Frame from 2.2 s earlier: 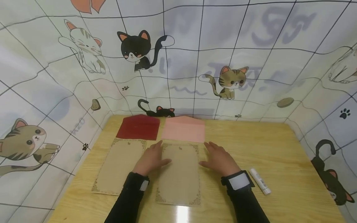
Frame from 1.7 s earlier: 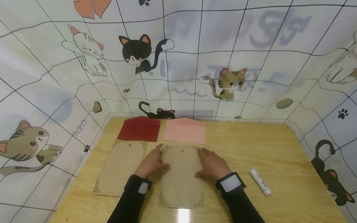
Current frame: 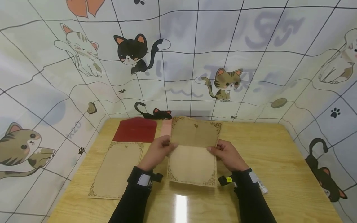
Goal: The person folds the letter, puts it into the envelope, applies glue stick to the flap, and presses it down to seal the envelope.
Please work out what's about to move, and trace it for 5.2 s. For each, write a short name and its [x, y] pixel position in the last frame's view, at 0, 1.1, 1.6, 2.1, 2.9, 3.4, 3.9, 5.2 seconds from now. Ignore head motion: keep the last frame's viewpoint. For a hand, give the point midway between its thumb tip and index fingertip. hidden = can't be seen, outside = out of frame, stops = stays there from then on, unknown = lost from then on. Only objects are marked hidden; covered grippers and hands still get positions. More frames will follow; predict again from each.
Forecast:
tan letter paper with ornate border: [193, 151] [192, 159] [182, 157] [184, 154] [187, 153] [181, 155] [184, 151] [186, 166]
left hand: [179, 145] [178, 143] [181, 147] [179, 145] [174, 143] [178, 143] [171, 140] [187, 151]
right hand: [209, 149] [214, 146] [188, 146] [196, 148] [212, 144] [190, 145] [210, 143] [188, 150]

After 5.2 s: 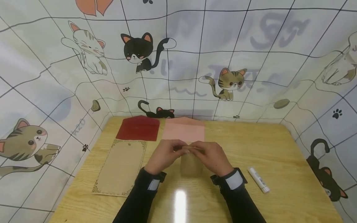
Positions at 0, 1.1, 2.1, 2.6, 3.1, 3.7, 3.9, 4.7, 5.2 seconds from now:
tan letter paper with ornate border: [191, 164] [197, 155] [192, 153] [190, 155] [195, 152] [194, 153] [195, 153] [194, 154] [196, 152]
pink envelope: [184, 129] [184, 129] [184, 129] [184, 129] [184, 129] [184, 129] [184, 129] [187, 130] [187, 122]
left hand: [191, 149] [187, 151] [183, 141] [182, 141] [176, 134] [173, 136] [174, 137] [169, 133] [172, 130]
right hand: [191, 149] [200, 144] [207, 146] [206, 148] [208, 148] [209, 151] [209, 151] [209, 151] [211, 149]

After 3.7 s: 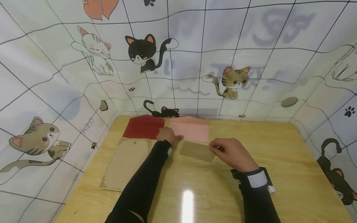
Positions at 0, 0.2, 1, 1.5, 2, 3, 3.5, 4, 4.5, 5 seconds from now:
tan letter paper with ornate border: [197, 151] [198, 152] [197, 153] [199, 150] [204, 135] [205, 131] [200, 133] [219, 119] [229, 115] [216, 119]
pink envelope: [189, 129] [189, 129] [190, 129] [189, 121] [195, 135] [195, 135] [191, 131] [196, 133] [198, 133] [195, 132]
left hand: [178, 135] [178, 136] [174, 132] [176, 129] [180, 129] [197, 140] [194, 137] [196, 140] [195, 140] [193, 139]
right hand: [211, 149] [212, 149] [212, 150] [214, 148] [221, 137] [224, 132] [217, 134] [232, 126] [238, 124] [230, 127]

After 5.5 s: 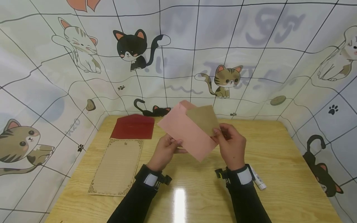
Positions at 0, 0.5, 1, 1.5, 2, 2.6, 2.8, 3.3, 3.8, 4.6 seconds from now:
tan letter paper with ornate border: [204, 119] [201, 120] [199, 122] [198, 122] [198, 124] [197, 124] hidden hidden hidden hidden
pink envelope: [187, 131] [187, 131] [188, 131] [188, 131] [189, 132] [189, 132] [189, 133] [189, 133] [185, 130] [188, 140]
left hand: [186, 138] [186, 137] [186, 137] [186, 138] [186, 138] [186, 139] [186, 140] [186, 140] [185, 139] [174, 145]
right hand: [217, 127] [214, 128] [212, 130] [211, 130] [210, 131] [208, 133] [208, 134] [209, 135] [209, 134] [213, 144]

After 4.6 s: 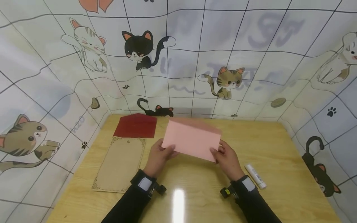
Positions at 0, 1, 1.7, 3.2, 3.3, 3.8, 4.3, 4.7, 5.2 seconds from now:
pink envelope: [191, 139] [193, 149] [193, 147] [188, 146] stops
white glue stick: [256, 176] [256, 176] [256, 176] [217, 155] [209, 153] [194, 155] [191, 157] [191, 157] [189, 160]
small clear glue stick cap: [249, 167] hidden hidden [213, 148] [206, 145] [200, 150] [197, 155] [198, 156] [195, 160]
left hand: [176, 144] [176, 156] [178, 156] [188, 155] [196, 154] [202, 156] [197, 156] [199, 158] [197, 162]
right hand: [215, 144] [213, 154] [214, 156] [220, 160] [212, 158] [197, 158] [199, 155] [198, 157] [198, 162]

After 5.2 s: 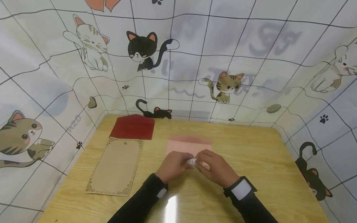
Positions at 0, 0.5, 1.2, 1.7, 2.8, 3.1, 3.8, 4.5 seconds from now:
white glue stick: [191, 162] [193, 159] [187, 159] [184, 155] [189, 155] [188, 153] [190, 153] [191, 153]
small clear glue stick cap: [196, 162] [198, 158] [221, 161] [235, 163] [240, 166] stops
left hand: [196, 165] [196, 158] [189, 164] [190, 157] [193, 155] [193, 153] [195, 153] [196, 152]
right hand: [197, 164] [199, 161] [212, 162] [235, 160] [193, 166] [195, 162] [195, 162] [199, 164]

